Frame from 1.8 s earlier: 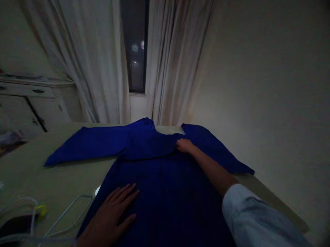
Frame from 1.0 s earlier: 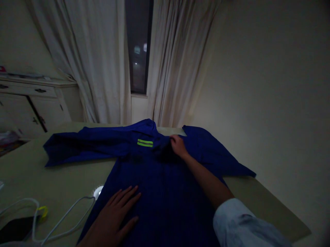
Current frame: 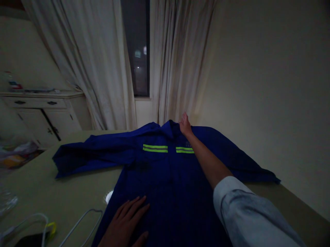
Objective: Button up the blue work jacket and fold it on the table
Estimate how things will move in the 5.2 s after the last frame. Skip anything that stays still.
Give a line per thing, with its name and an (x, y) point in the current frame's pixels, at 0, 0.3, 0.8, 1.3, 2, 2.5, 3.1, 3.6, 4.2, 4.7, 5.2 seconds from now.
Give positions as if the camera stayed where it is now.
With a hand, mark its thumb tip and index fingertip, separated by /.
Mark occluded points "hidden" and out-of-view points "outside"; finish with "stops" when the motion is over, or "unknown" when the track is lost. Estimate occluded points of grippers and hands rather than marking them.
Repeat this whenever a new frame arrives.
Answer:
blue work jacket with reflective stripes: (168, 185) (169, 184) (170, 181) (175, 181) (185, 198) (179, 196) (179, 192) (177, 187) (179, 191) (178, 196) (182, 203)
left hand: (144, 231)/(152, 205) (143, 231)/(151, 205) (167, 159)/(169, 154) (167, 156)/(163, 148) (166, 156)/(167, 154) outside/(193, 239) outside/(193, 237) outside/(193, 238) (175, 183)/(177, 177) (172, 162)/(170, 155) (174, 160)/(170, 154)
right hand: (177, 125)/(175, 121) (166, 149)/(169, 149) (170, 144)/(170, 145) (181, 140)/(178, 141) (196, 237)/(194, 220) outside outside/(192, 241) (174, 150)/(175, 149) (174, 150)/(173, 151) (178, 168)/(178, 168) unknown

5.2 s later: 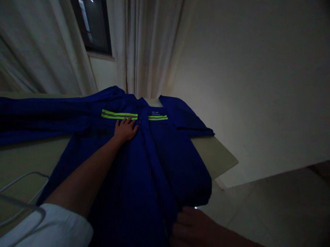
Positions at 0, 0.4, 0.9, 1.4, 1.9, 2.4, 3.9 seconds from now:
left hand: (138, 126)/(136, 121) (164, 237)/(164, 202) (149, 213)/(158, 204) (150, 215)/(156, 210) (151, 221)/(155, 215) (153, 216)/(155, 216) (146, 234)/(154, 233)

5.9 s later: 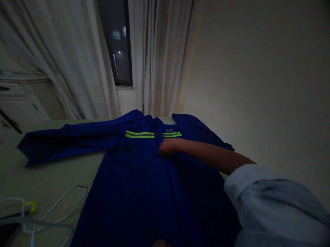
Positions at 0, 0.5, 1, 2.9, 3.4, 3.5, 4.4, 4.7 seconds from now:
blue work jacket with reflective stripes: (157, 172) (158, 167) (159, 175) hidden (155, 167) (153, 168) stops
right hand: (165, 154)/(165, 156) (160, 128)/(160, 129) (173, 191)/(181, 192) (176, 189)/(170, 186) (158, 130)/(158, 130) (157, 129)/(156, 130) (154, 130)/(152, 129) (152, 131)/(151, 131)

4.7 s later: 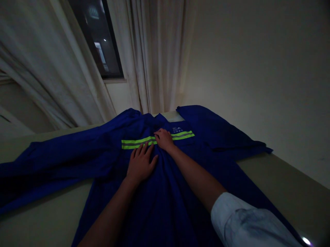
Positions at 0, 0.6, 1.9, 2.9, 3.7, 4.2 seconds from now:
blue work jacket with reflective stripes: (161, 177) (162, 177) (164, 173) (168, 192) stops
right hand: (155, 135)/(153, 134) (154, 137)/(153, 135) (160, 116)/(163, 113) unknown

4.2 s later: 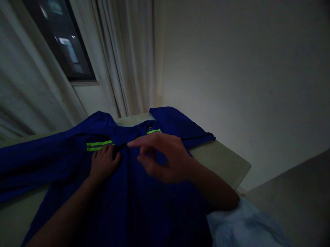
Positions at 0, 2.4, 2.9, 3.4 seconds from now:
blue work jacket with reflective stripes: (129, 180) (130, 181) (125, 182) (135, 179)
left hand: (118, 153)/(115, 147) (98, 140)/(99, 128) (69, 171)/(82, 154) (122, 161)/(122, 150)

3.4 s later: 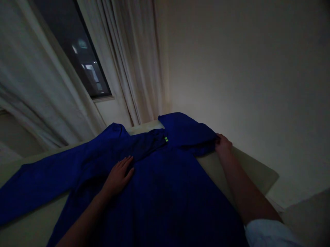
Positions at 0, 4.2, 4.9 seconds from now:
blue work jacket with reflective stripes: (147, 187) (193, 140) (191, 143)
left hand: (134, 169)/(134, 158) (165, 192)/(163, 179) (174, 228)/(175, 217)
right hand: (216, 131)/(219, 130) (169, 78)/(170, 77) (115, 158)/(116, 154)

